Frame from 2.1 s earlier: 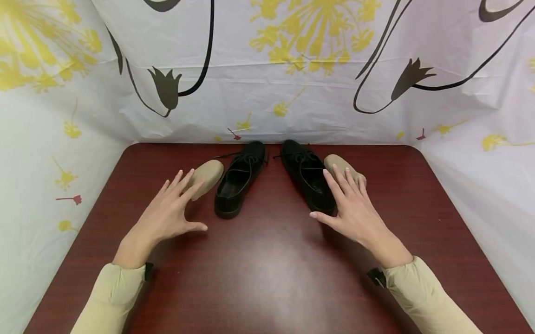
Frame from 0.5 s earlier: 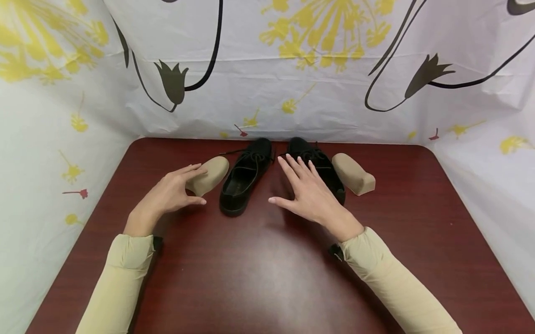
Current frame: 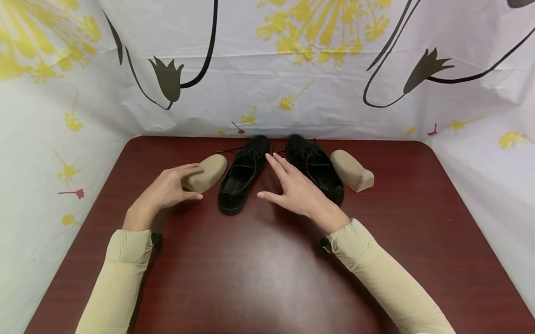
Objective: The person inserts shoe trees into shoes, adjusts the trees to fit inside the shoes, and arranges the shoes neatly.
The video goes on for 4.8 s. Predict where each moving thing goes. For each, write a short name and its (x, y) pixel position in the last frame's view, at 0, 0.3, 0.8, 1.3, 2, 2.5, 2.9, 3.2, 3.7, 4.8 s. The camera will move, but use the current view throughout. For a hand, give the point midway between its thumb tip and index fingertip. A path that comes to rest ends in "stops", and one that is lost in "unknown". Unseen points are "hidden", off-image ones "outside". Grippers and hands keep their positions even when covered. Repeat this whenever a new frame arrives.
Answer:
left hand: (207, 183) (207, 182) (207, 180) (206, 178) (209, 176) (211, 177) (211, 177) (211, 175) (210, 173) (215, 181)
right hand: (267, 174) (265, 173) (260, 170) (258, 167) (258, 164) (259, 163) (259, 163) (259, 161) stops

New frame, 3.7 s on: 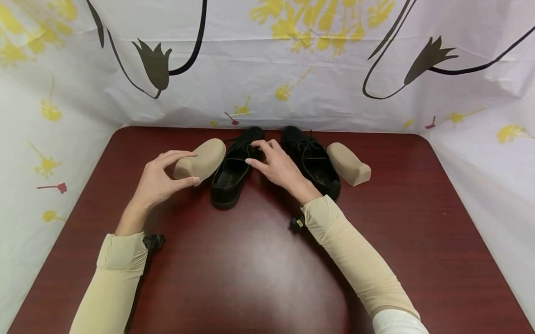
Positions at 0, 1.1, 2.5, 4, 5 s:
beige foam shoe tree: (201, 161) (204, 173) (217, 182) (224, 178) (227, 174)
black lace-up shoe: (236, 167) (236, 167) (241, 157) stops
left hand: (202, 167) (206, 177) (220, 185) (228, 182) (234, 176)

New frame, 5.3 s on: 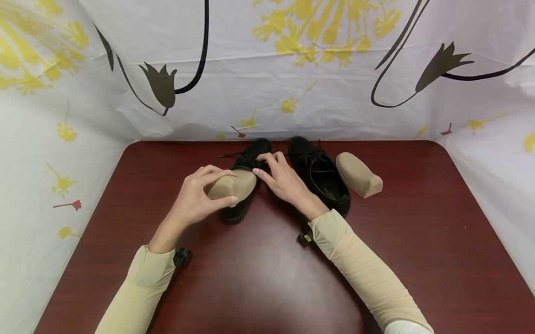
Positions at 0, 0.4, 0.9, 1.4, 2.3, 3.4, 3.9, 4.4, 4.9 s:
beige foam shoe tree: (233, 188) (235, 185) (236, 183) (235, 183) (238, 182) (239, 181) stops
left hand: (241, 188) (244, 184) (246, 182) (246, 179) (246, 178) (243, 173) (243, 171) (244, 167) (246, 166)

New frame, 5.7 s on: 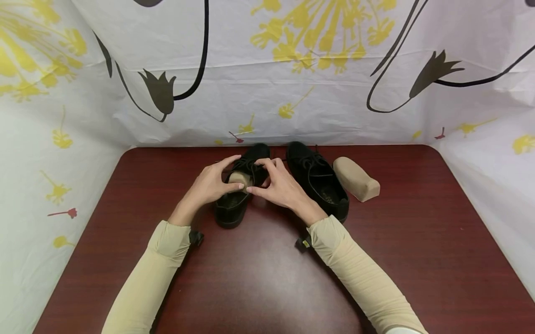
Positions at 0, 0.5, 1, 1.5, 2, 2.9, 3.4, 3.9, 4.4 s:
beige foam shoe tree: (239, 180) (239, 179) (239, 179) (240, 180) (239, 181) (234, 184) (224, 187) (214, 186) (208, 186)
black lace-up shoe: (242, 182) (242, 182) (242, 182) (241, 182) (241, 182) (235, 185) (227, 187) (216, 187) (210, 187)
left hand: (247, 170) (247, 170) (247, 171) (244, 170) (243, 171) (237, 175) (227, 178) (215, 177) (209, 177)
right hand: (256, 175) (256, 175) (256, 174) (256, 174) (256, 173) (251, 175) (241, 176) (230, 175) (224, 175)

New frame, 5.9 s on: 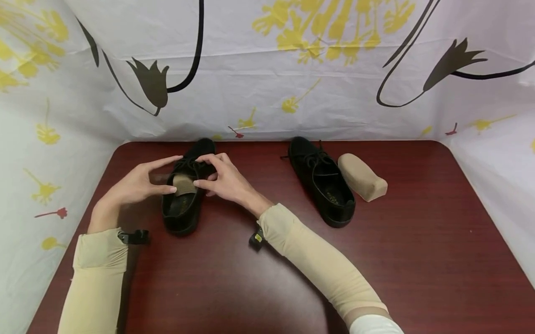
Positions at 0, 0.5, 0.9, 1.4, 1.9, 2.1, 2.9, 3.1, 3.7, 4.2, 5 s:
beige foam shoe tree: (184, 184) (178, 183) (173, 183) (167, 183) (165, 179) (165, 179) (162, 178) stops
black lace-up shoe: (187, 185) (182, 184) (178, 184) (172, 184) (169, 181) stops
left hand: (185, 175) (178, 174) (173, 173) (169, 173) (166, 168) (166, 169) (162, 168) (162, 168) (162, 167) (160, 165) (160, 156)
right hand: (199, 172) (192, 171) (187, 170) (182, 170) (180, 167) (179, 167) (176, 167) (175, 166) (175, 167) (177, 168) (195, 172)

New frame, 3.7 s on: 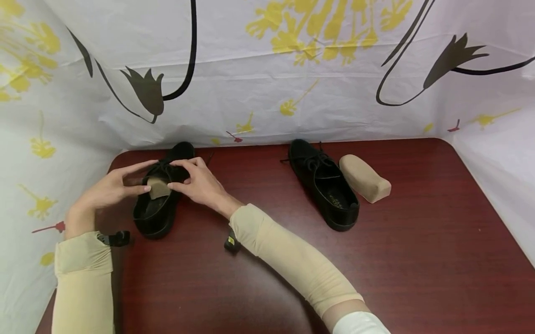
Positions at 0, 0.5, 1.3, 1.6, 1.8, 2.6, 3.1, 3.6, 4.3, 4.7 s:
left hand: (160, 175) (158, 173) (158, 164) (166, 168) (173, 171) (190, 173) (210, 179) (221, 179) (245, 181) (254, 183)
right hand: (174, 174) (175, 175) (193, 179) (206, 182) (216, 187) (233, 198) (261, 201) (270, 203) (289, 207) (299, 201)

